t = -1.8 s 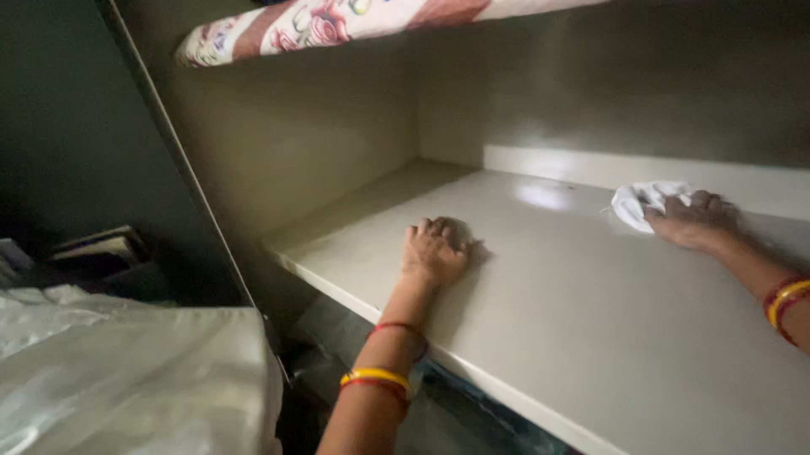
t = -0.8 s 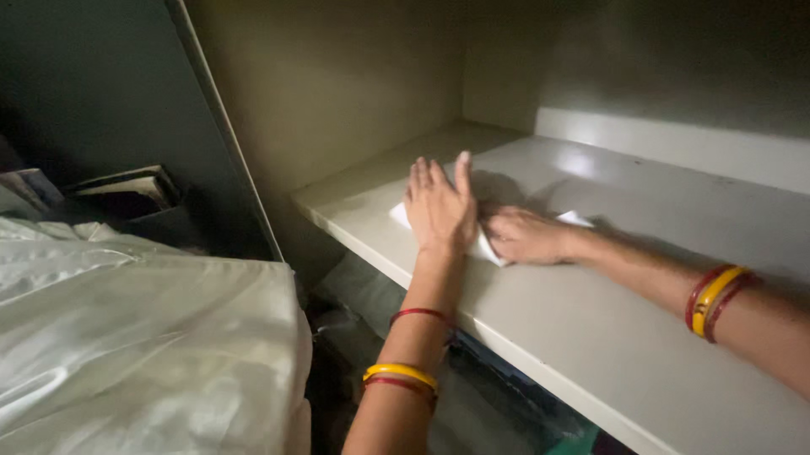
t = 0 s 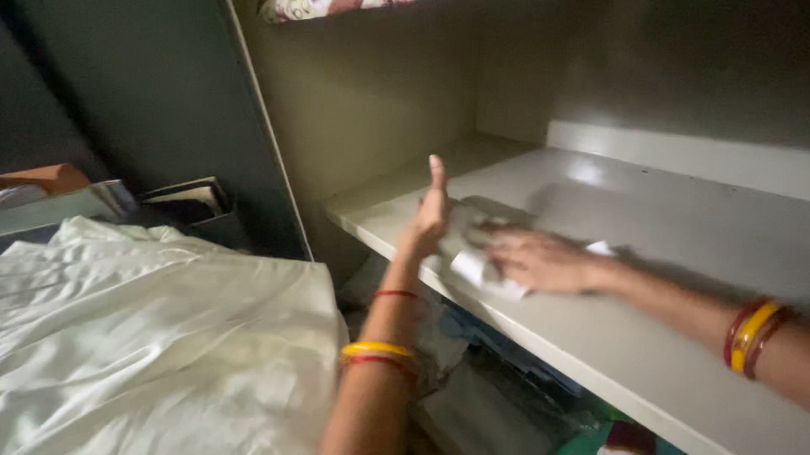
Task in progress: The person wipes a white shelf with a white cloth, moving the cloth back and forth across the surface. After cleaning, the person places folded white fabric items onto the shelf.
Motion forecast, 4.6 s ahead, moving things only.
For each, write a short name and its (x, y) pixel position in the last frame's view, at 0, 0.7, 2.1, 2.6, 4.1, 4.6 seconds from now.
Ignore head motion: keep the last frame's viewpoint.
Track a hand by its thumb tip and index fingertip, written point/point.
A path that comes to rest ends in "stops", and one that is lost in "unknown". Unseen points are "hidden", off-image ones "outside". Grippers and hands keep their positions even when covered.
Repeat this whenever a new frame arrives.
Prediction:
white cleaning cloth: (494, 259) (608, 180) (636, 190) (620, 169) (394, 227) (340, 197)
left hand: (433, 161)/(446, 175) (438, 205)/(394, 203) (481, 216)/(436, 201) (488, 225)/(444, 202) (295, 237)/(303, 238) (341, 242)/(332, 240)
right hand: (501, 272)/(482, 253) (618, 189)/(614, 171) (631, 198)/(654, 170) (603, 177)/(615, 158) (399, 215)/(375, 202) (334, 205)/(340, 180)

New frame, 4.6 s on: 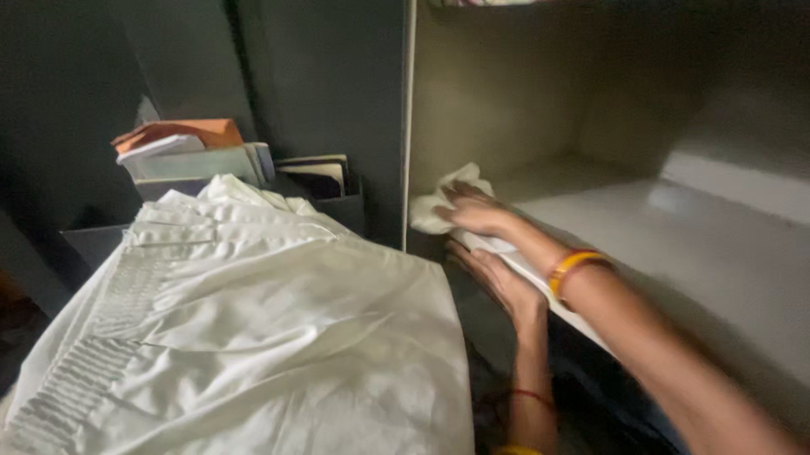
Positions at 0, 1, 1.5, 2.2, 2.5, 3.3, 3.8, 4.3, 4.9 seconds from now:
white cleaning cloth: (452, 205) (614, 366) (708, 259) outside outside (801, 317) outside (765, 297) outside
left hand: (481, 255)/(455, 249) (638, 253)/(603, 232) (671, 264)/(602, 232) (657, 262)/(581, 238) (653, 261)/(577, 239) (634, 299)/(619, 265) (669, 312)/(610, 274) outside outside
right hand: (447, 212)/(453, 188) (630, 390)/(603, 344) (713, 287)/(692, 261) outside outside outside/(797, 296) outside (742, 336)/(719, 315) outside

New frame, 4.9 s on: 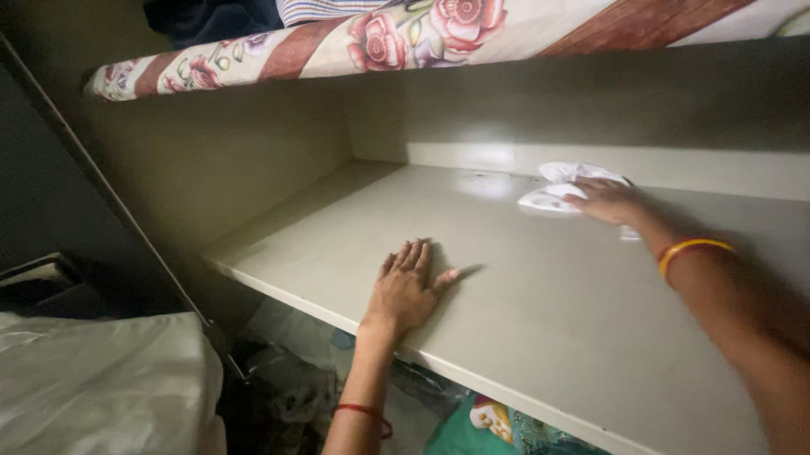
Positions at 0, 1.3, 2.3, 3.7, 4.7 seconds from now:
white cleaning cloth: (570, 188) (383, 231) (407, 182) (206, 257) (409, 272)
left hand: (456, 272)/(423, 240) (257, 244)/(270, 234) (339, 223)/(333, 203) (209, 231)/(201, 243) (350, 246)/(321, 225)
right hand: (567, 199)/(576, 179) (404, 224)/(426, 206) (386, 190)/(394, 172) (252, 268)/(239, 257) (388, 258)/(371, 232)

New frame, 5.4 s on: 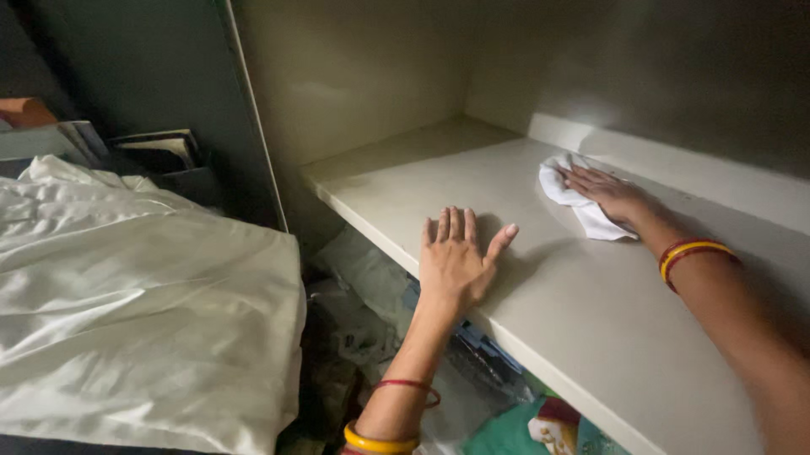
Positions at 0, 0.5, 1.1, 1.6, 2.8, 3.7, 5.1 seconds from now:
white cleaning cloth: (580, 200) (608, 197) (670, 249) (526, 310) (475, 332) (302, 174) (609, 237)
left hand: (512, 232)/(463, 205) (510, 232)/(462, 206) (526, 249)/(482, 200) (526, 244)/(485, 196) (470, 216)/(434, 195) (278, 189)/(299, 192) (499, 253)/(457, 205)
right hand: (584, 188)/(560, 173) (612, 180)/(611, 166) (666, 236)/(656, 215) (526, 293)/(489, 265) (428, 296)/(435, 246) (297, 202)/(290, 170) (633, 244)/(604, 220)

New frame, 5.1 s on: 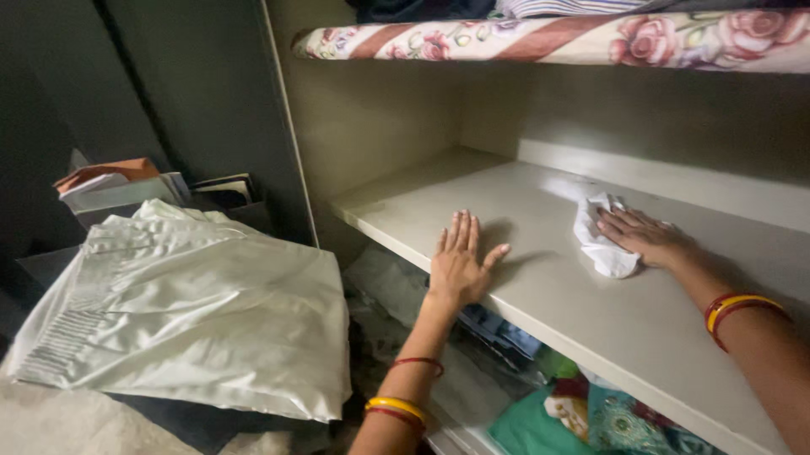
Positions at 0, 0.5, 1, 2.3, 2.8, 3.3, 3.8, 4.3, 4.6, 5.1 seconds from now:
white cleaning cloth: (601, 235) (585, 288) (554, 293) (461, 282) (617, 233) (512, 257) (501, 213) (417, 197) (350, 190) (354, 222)
left hand: (507, 248)/(471, 213) (509, 249)/(474, 217) (498, 239)/(473, 217) (449, 208)/(443, 208) (502, 247)/(470, 222) (509, 237)/(474, 212) (440, 203)/(395, 195) (413, 199)/(382, 200) (381, 190)/(351, 188) (417, 194)/(381, 187)
right hand: (622, 239)/(595, 220) (579, 291)/(569, 256) (568, 262)/(545, 266) (450, 258)/(454, 235) (599, 235)/(605, 215) (533, 280)/(507, 271) (501, 229)/(490, 201) (418, 216)/(434, 187) (360, 236)/(367, 204) (372, 238)/(371, 209)

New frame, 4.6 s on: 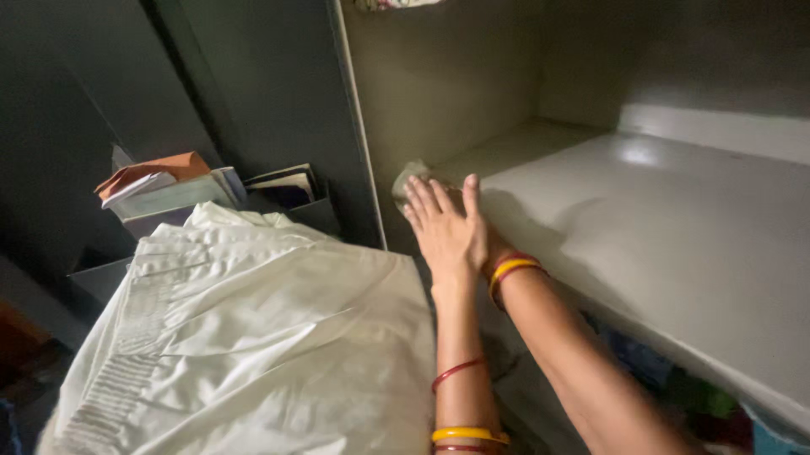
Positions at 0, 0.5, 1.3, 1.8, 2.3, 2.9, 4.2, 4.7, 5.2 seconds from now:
white cleaning cloth: (413, 179) (422, 219) (728, 218) (705, 205) (733, 171) (772, 171) (695, 321) (759, 243) (723, 222)
left hand: (471, 184)/(426, 181) (526, 188)/(468, 179) (581, 249)/(550, 210) (720, 217)/(656, 186) (719, 214)/(664, 184) (721, 211)/(670, 185) (664, 224)/(639, 228) (591, 213)/(552, 208) (607, 230)/(543, 203)
right hand: (427, 233)/(432, 195) (445, 237)/(440, 202) (717, 225)/(702, 195) (722, 215)/(688, 191) (740, 174)/(722, 157) (776, 176)/(769, 154) (701, 350)/(678, 342) (804, 262)/(789, 199) (690, 213)/(690, 200)

